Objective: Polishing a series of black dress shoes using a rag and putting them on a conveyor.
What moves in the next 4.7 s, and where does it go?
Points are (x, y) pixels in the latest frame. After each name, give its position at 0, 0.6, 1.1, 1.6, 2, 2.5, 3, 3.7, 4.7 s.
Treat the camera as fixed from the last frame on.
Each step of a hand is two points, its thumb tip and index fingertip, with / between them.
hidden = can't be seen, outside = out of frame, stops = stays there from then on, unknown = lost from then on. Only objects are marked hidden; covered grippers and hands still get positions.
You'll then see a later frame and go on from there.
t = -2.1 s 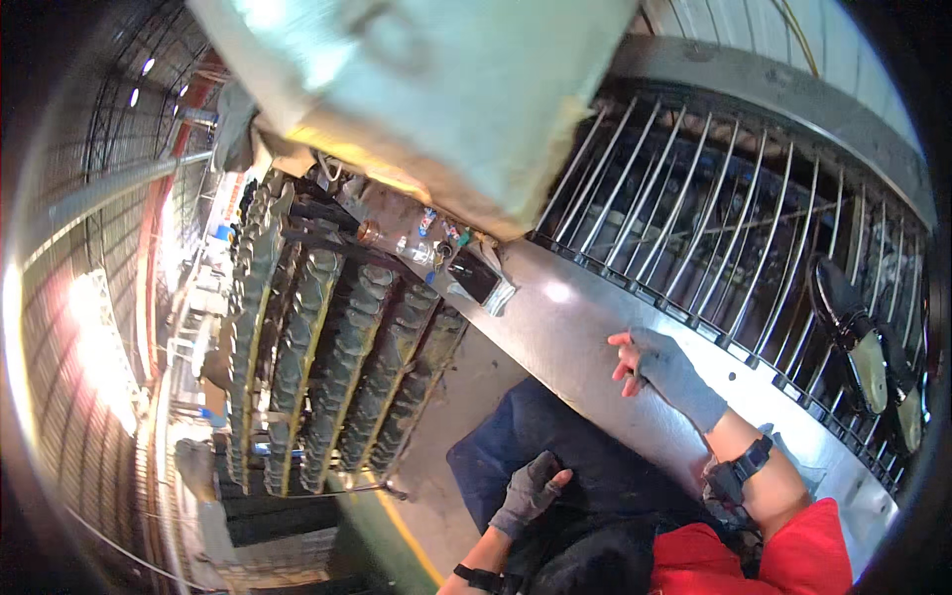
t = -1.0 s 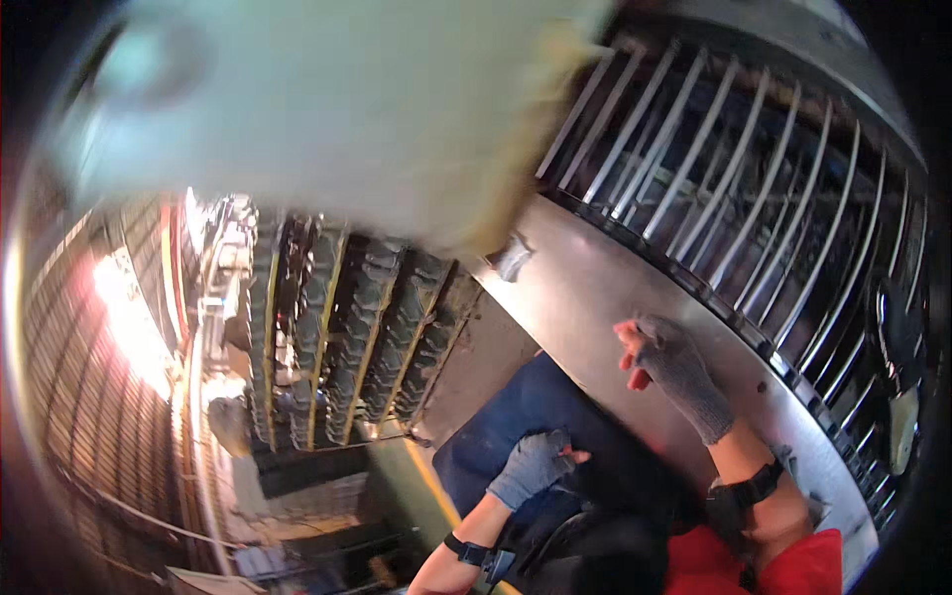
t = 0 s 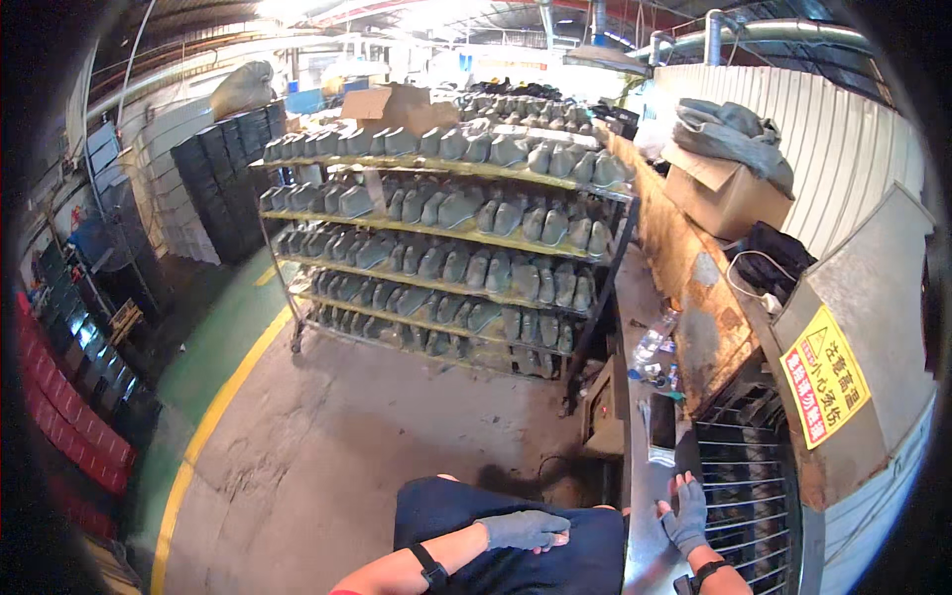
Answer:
left hand: (567, 539)/(560, 544) (560, 553)/(558, 554) (564, 570)/(558, 569) (559, 544)/(554, 547) stops

